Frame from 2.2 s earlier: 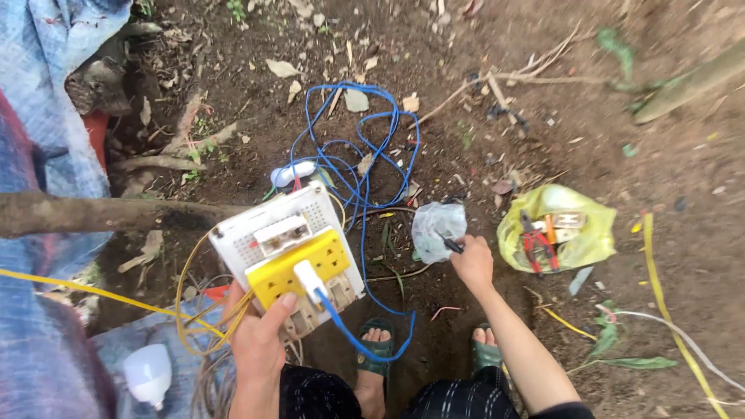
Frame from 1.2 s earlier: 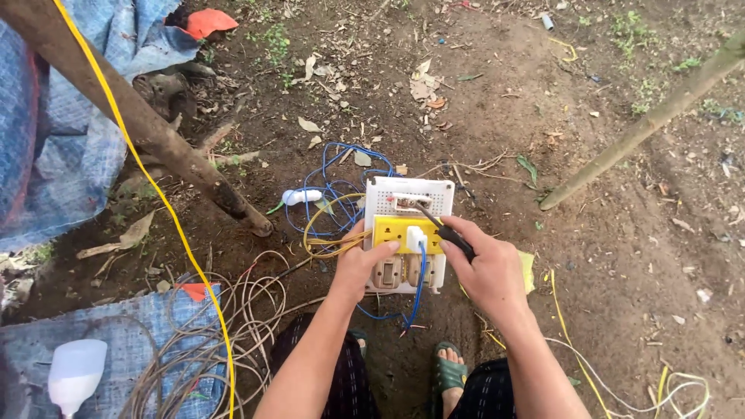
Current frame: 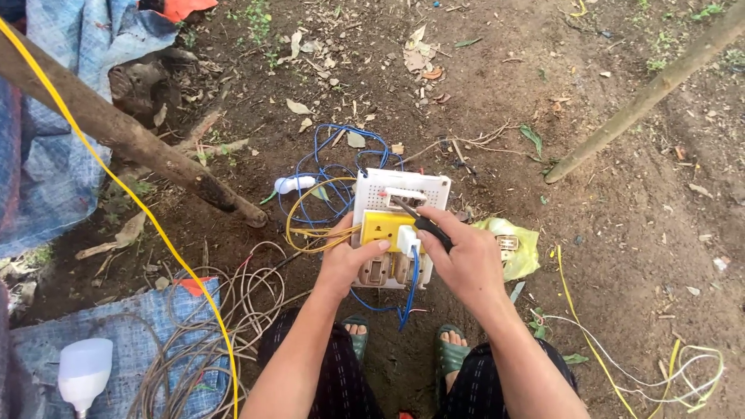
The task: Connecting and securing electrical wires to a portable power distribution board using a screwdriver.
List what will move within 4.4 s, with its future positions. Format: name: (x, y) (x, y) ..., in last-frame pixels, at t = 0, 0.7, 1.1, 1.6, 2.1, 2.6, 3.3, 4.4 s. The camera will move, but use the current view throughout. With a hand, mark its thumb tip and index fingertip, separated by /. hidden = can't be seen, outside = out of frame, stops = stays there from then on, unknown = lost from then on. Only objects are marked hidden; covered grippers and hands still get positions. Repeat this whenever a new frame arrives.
white power board with yellow socket: (398, 229) (399, 229) (397, 229) (398, 229) (397, 230) (391, 216) (400, 228) (395, 226)
black-handled screwdriver: (426, 225) (429, 225) (426, 223) (440, 214) (435, 214) (442, 218) (450, 215) (438, 224)
right hand: (424, 236)/(417, 212) (425, 235)/(420, 212) (425, 235)/(421, 213) (433, 226)/(430, 204) (430, 227)/(423, 206) (446, 226)/(443, 195) (427, 215)/(429, 218) (434, 229)/(428, 211)

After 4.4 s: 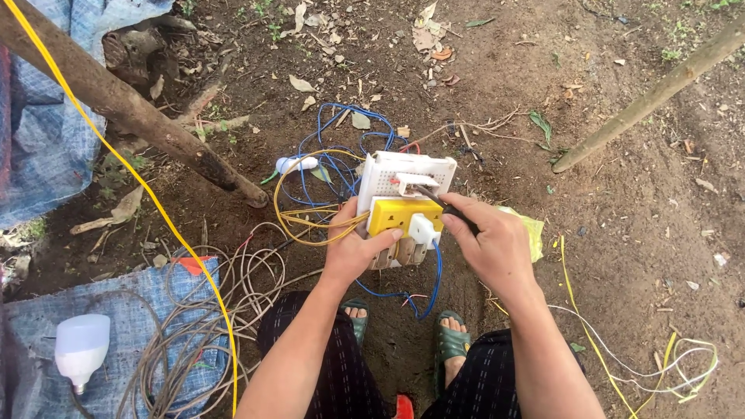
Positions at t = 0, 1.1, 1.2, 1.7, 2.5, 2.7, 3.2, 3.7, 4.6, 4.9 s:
black-handled screwdriver: (451, 209) (444, 208) (467, 203) (445, 207) (494, 197) (479, 214) (520, 206) (523, 186) (480, 211) (507, 196)
left hand: (405, 235)/(385, 202) (405, 233)/(383, 199) (405, 234)/(382, 199) (403, 234)/(380, 199) (402, 241)/(379, 196) (400, 241)/(377, 196) (398, 239)/(376, 199) (397, 235)/(377, 195) (385, 220)/(370, 186) (396, 229)/(383, 197)
right hand: (446, 215)/(441, 196) (444, 219)/(445, 191) (455, 215)/(459, 186) (445, 223)/(449, 193) (486, 214)/(492, 192) (477, 225)/(478, 204) (484, 209)/(490, 187) (509, 193)/(509, 179) (448, 211)/(463, 192) (477, 188)/(484, 176)

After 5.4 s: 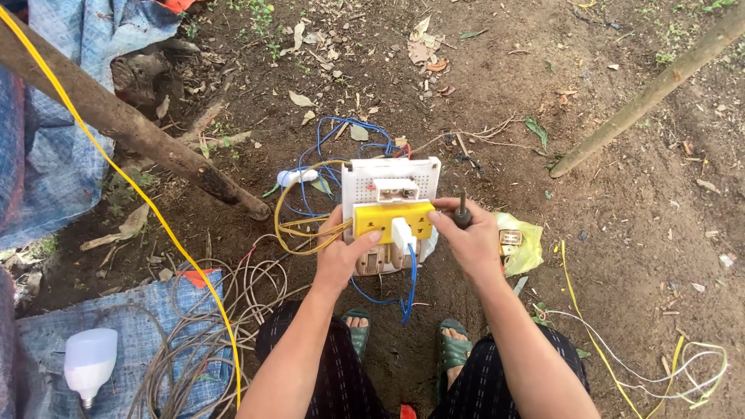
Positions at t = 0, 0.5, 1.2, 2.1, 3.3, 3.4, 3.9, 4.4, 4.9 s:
white power board with yellow socket: (392, 216) (387, 213) (392, 215) (391, 218) (388, 210) (387, 208) (385, 214) (353, 229) (374, 237)
black-handled screwdriver: (462, 215) (493, 201) (473, 207) (459, 220) (468, 213) (463, 214) (445, 217) (414, 233) (439, 242)
left hand: (388, 236)/(373, 206) (384, 231)/(369, 202) (390, 234)/(371, 203) (372, 214)/(374, 214) (393, 238)/(370, 194) (393, 240)/(369, 195) (378, 259)/(357, 212) (352, 262)/(331, 218) (367, 280)/(350, 226)
right hand: (429, 216)/(435, 206) (456, 198)/(468, 184) (445, 204)/(444, 197) (424, 222)/(439, 192) (442, 208)/(444, 188) (437, 213)/(437, 194) (417, 214)/(418, 204) (379, 229)/(379, 215) (413, 231)/(409, 221)

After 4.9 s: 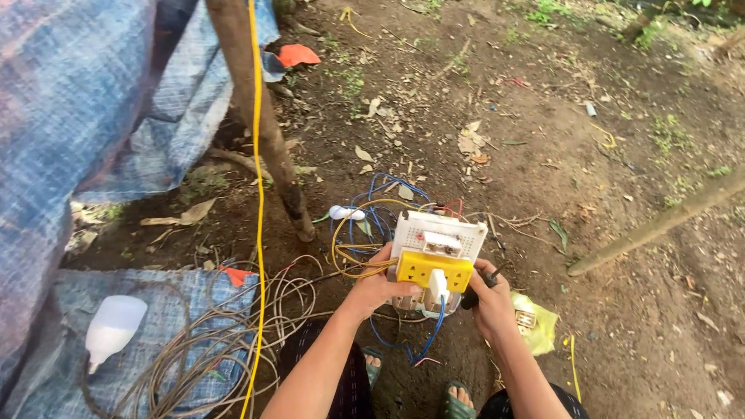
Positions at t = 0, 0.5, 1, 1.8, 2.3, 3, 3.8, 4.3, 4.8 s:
white power board with yellow socket: (434, 264) (469, 270) (487, 264) (475, 267) (469, 266) (471, 266) (459, 270) (463, 271) (457, 266)
black-handled screwdriver: (485, 283) (515, 287) (530, 283) (518, 284) (511, 283) (513, 283) (507, 281) (512, 280) (501, 274)
left hand: (427, 294)/(419, 249) (462, 301)/(457, 257) (457, 285)/(454, 249) (438, 260)/(442, 249) (430, 257)/(435, 249) (436, 256)/(441, 249) (452, 267)/(440, 255) (455, 269)/(446, 257) (449, 263)/(439, 249)
right hand: (465, 268)/(461, 261) (503, 268)/(496, 267) (520, 265)/(515, 263) (509, 269)/(505, 267) (504, 268)/(500, 264) (504, 269)/(499, 264) (494, 268)/(488, 265) (497, 267)/(493, 263) (482, 270)/(486, 256)

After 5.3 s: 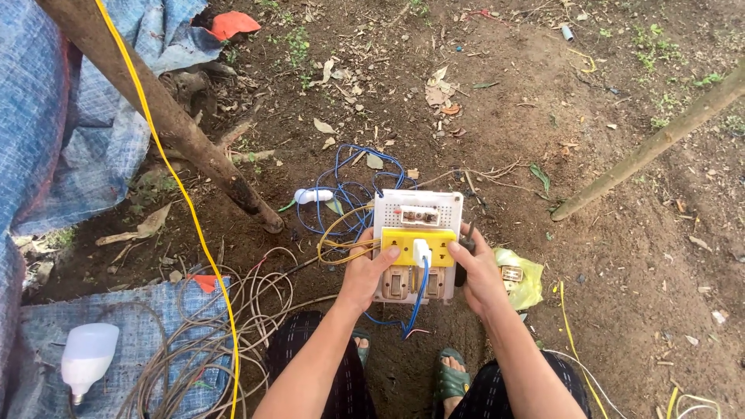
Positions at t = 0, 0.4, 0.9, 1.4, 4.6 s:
white power board with yellow socket: (417, 247) (416, 246) (408, 236) (408, 238) (375, 220)
left hand: (406, 250)/(397, 232) (403, 248)/(397, 230) (397, 244)/(387, 221) (393, 246)/(387, 225) (359, 225)/(350, 211)
right hand: (445, 247)/(452, 226) (445, 248)/(452, 225) (459, 247)/(462, 225) (433, 264)/(444, 231) unknown

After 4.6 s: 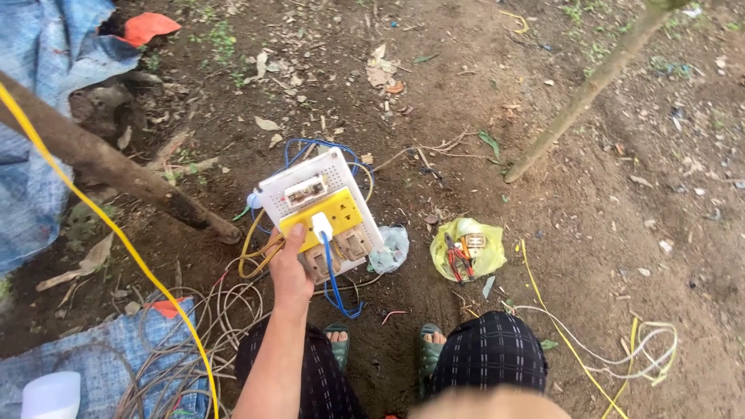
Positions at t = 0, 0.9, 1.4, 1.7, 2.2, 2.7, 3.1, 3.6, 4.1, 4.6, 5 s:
white power board with yellow socket: (321, 216) (318, 216) (334, 218) (336, 215) (341, 214) (317, 211) (268, 240) (283, 254) (313, 213) (321, 214) (321, 215)
black-handled screwdriver: hidden (431, 248) (400, 242) (398, 241) (399, 240) (416, 247) (428, 254) (435, 251) (431, 249) (407, 250) (405, 250)
left hand: (304, 225)/(295, 212) (298, 225)/(293, 215) (326, 227)/(307, 212) (327, 227)/(306, 212) (337, 229)/(318, 214) (282, 215)/(301, 204) (244, 242)/(273, 215) (252, 246)/(289, 233) (273, 216)/(298, 207) (315, 224)/(296, 213) (316, 224)/(298, 211)

